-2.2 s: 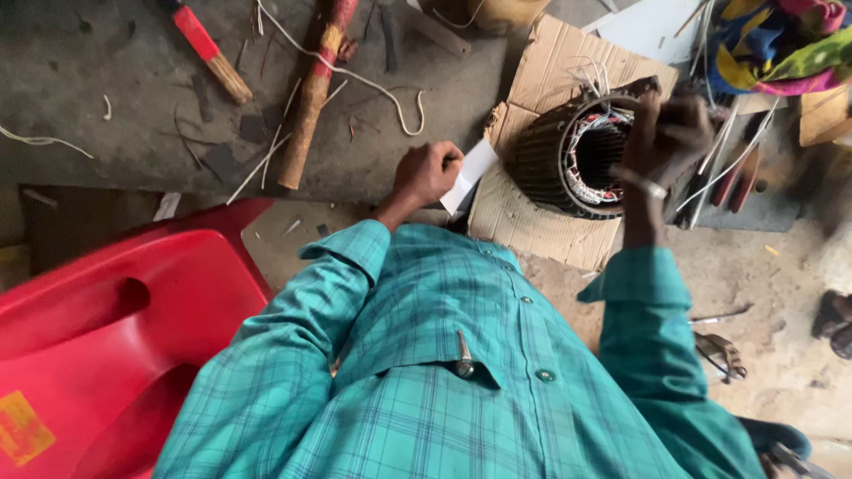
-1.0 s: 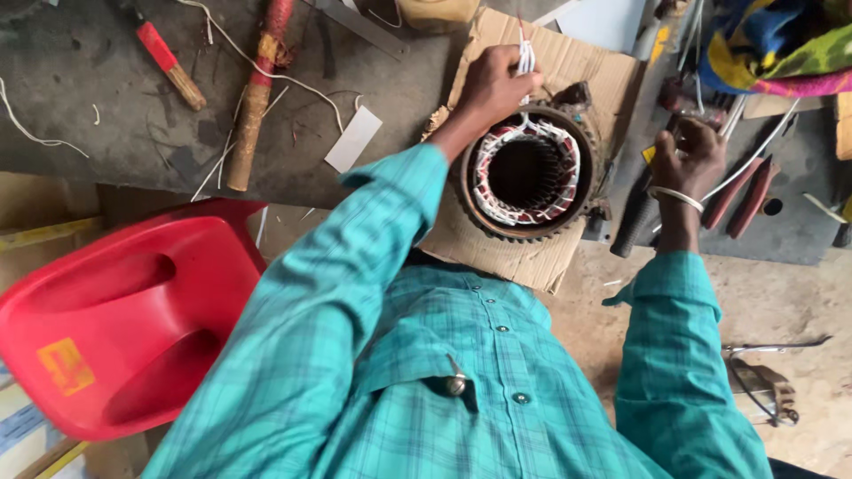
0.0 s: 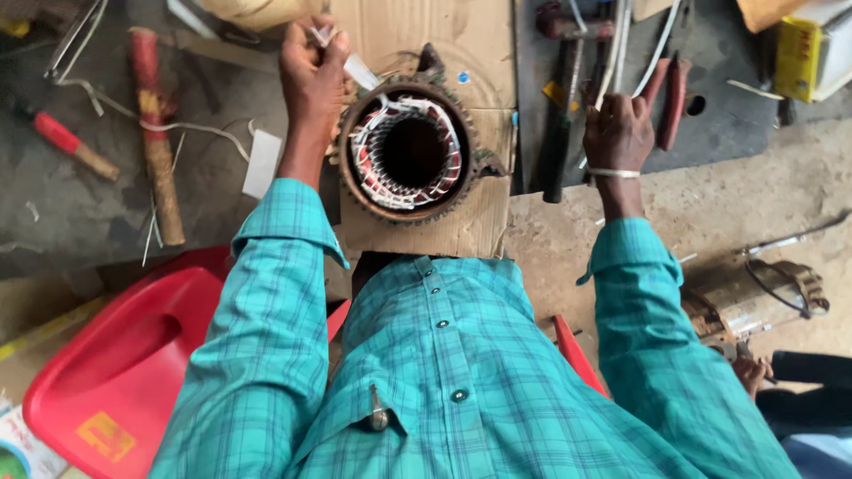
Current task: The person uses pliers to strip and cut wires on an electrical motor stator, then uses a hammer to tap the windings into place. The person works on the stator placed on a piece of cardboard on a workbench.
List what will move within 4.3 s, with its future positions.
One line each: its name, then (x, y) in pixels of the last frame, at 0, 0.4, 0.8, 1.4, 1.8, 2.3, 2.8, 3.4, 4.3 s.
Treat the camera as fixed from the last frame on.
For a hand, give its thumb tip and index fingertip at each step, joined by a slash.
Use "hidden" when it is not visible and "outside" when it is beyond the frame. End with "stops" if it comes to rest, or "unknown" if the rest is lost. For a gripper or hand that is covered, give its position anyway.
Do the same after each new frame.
red-handled pliers: (668, 93) (668, 93) (668, 93) (668, 93) (668, 93) (722, 66) (644, 247) (614, 251) (727, 218)
long white insulation sleeve: (610, 64) (614, 44) (596, 50) (627, 85) (600, 139) (649, 121) (637, 152) (647, 191) (700, 169)
bunch of white stator lead wires: (354, 67) (415, 59) stops
left hand: (342, 30)/(329, 20) (275, 200)/(273, 197) (265, 245)/(265, 245) (317, 230)/(317, 219) (560, 193)/(559, 207) (577, 201)/(580, 192) (575, 198)/(560, 183) (596, 233)/(578, 227) (628, 208)/(611, 196)
right hand: (596, 111)/(610, 105) (569, 91)/(598, 89) (569, 81)/(604, 69) (616, 135)/(629, 127) (545, 242)/(562, 228) (677, 123)/(729, 86) (637, 296)/(631, 279) (637, 319)/(617, 304) (726, 266)/(736, 251)

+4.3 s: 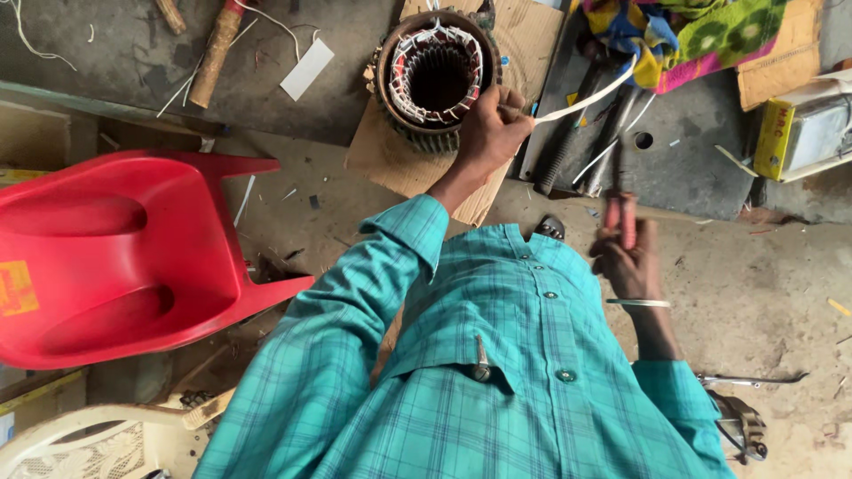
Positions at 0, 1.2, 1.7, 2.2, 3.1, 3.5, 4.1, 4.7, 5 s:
red-handled pliers: (620, 200) (569, 178) (582, 173) (600, 175) (575, 235) (602, 230) (654, 267) (659, 264) (660, 258)
long white insulation sleeve: (590, 98) (614, 117) (631, 114) (632, 123) (588, 122) (579, 137) (599, 153) (620, 167) (618, 172)
left hand: (528, 120)/(517, 106) (555, 140)/(529, 139) (566, 144)/(572, 126) (591, 158)/(585, 166) (559, 146)/(559, 156) (527, 170)/(527, 187) (588, 223)/(582, 208) (632, 233)/(624, 241) (635, 233)/(630, 241)
right hand: (607, 236)/(619, 227) (558, 218)/(555, 206) (548, 223)/(555, 213) (579, 197)/(584, 200) (576, 275)/(574, 257) (595, 263)/(587, 257) (654, 302)/(645, 293) (671, 292)/(648, 280) (669, 287)/(650, 281)

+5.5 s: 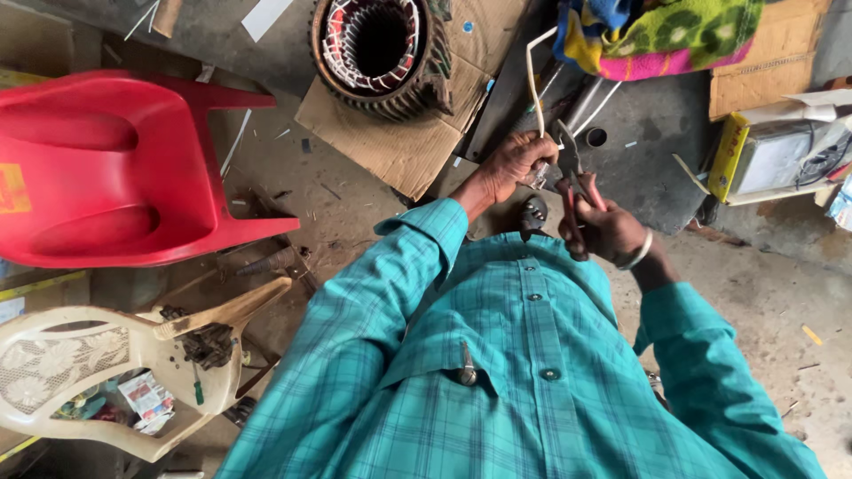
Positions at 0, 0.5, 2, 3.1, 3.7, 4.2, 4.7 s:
red-handled pliers: (576, 178) (581, 168) (577, 204) (590, 187) (713, 56) stops
long white insulation sleeve: (532, 82) (551, 87) (543, 107) (543, 91) (562, 49) stops
left hand: (554, 147)/(550, 160) (557, 144)/(552, 136) (567, 170)/(560, 174) (564, 160)/(556, 166) (512, 181)/(508, 170) (417, 58)/(408, 71) (375, 2)/outside
right hand: (582, 209)/(562, 196) (576, 196)/(572, 198) (586, 232)/(574, 239) (590, 222)/(584, 234) (549, 164)/(546, 137) (420, 74)/(418, 61) (406, 35)/(410, 23)

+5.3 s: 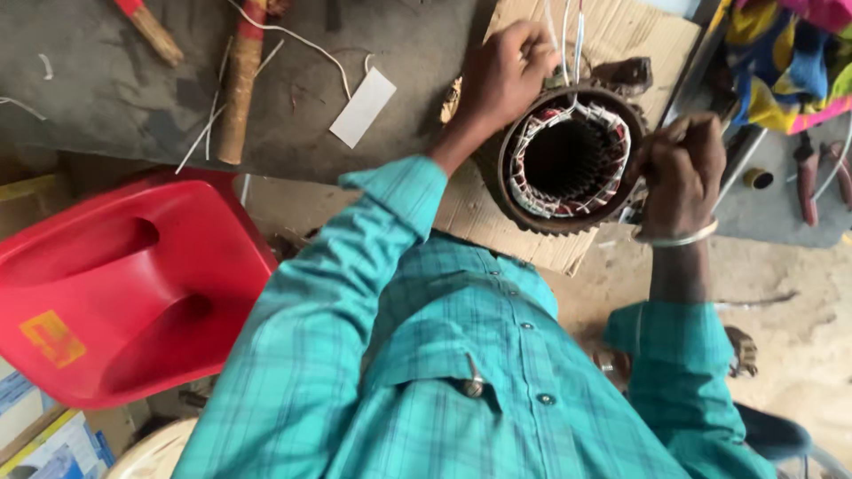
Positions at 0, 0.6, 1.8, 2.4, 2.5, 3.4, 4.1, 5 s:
bunch of white stator lead wires: (566, 43) (581, 61) (598, 65) (587, 58) (585, 64) (574, 48) (561, 33) (550, 14)
left hand: (561, 50)/(543, 43) (537, 53)/(533, 44) (559, 65)/(557, 53) (535, 48)/(540, 45) (540, 70)/(539, 50) outside (487, 16)/outside outside
right hand: (659, 151)/(668, 149) (570, 55)/(583, 51) (568, 72)/(576, 75) (554, 79)/(561, 68) (552, 76)/(559, 67) (538, 68)/(552, 70) (529, 18)/(541, 18) (519, 23)/(526, 54)

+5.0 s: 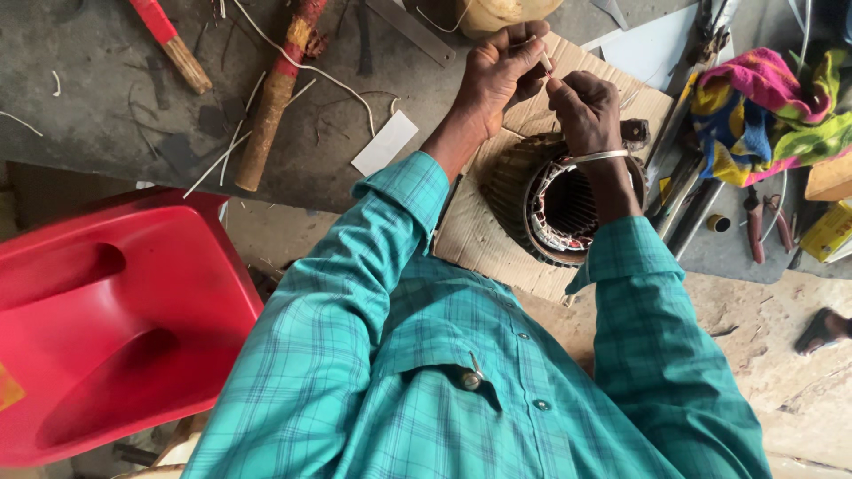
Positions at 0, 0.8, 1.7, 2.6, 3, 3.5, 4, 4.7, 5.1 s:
bunch of white stator lead wires: (550, 73) (565, 84) (565, 79) (567, 86) (585, 113) (580, 94) (571, 100) (579, 88) (576, 119)
left hand: (541, 41)/(546, 30) (558, 63)/(555, 42) (575, 79)/(557, 92) (580, 73)/(559, 88) (590, 134)/(584, 122) (590, 74)/(578, 80) (590, 69)/(578, 72) (579, 110)/(572, 103) (595, 101)/(580, 101)
right hand: (553, 82)/(554, 108) (556, 103)/(567, 105) (560, 101)/(569, 111) (557, 102)/(566, 108) (604, 125)/(618, 82) (577, 106)/(592, 112) (579, 128)/(596, 122) (559, 165)/(574, 147) (582, 135)/(588, 133)

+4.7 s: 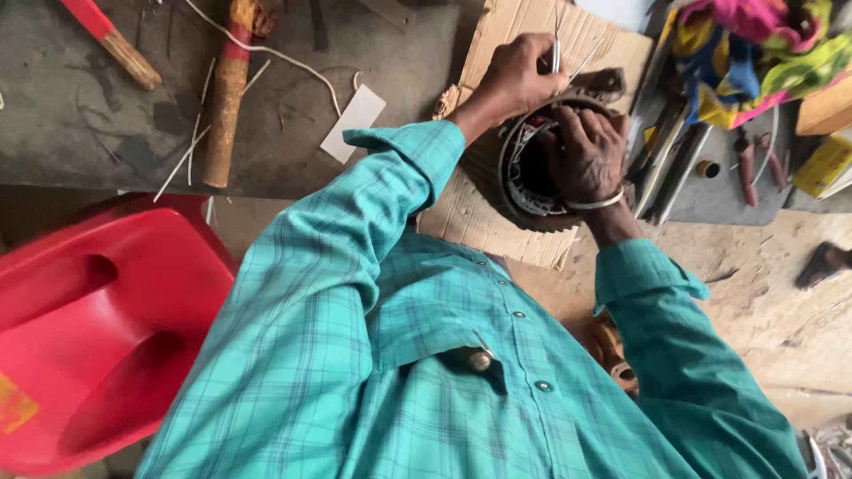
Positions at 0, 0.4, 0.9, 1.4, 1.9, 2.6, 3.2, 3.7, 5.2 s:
bunch of white stator lead wires: (556, 59) (556, 92) (552, 69) (542, 66) (542, 78) (553, 60) (552, 72) (552, 78) (550, 79)
left hand: (559, 82)/(552, 75) (574, 70)/(559, 72) (565, 38)/(556, 43) (556, 34)/(534, 46) (547, 30)/(523, 26) (571, 58)/(580, 52) (579, 39)/(589, 30) (594, 30)/(599, 23) (594, 35)/(599, 34)
right hand: (544, 142)/(557, 122) (565, 108)/(571, 105) (546, 91)/(560, 81) (543, 93)/(555, 90) (574, 80)/(576, 81) (615, 34)/(615, 32) (635, 7)/(630, 4) outside (604, 2)/outside

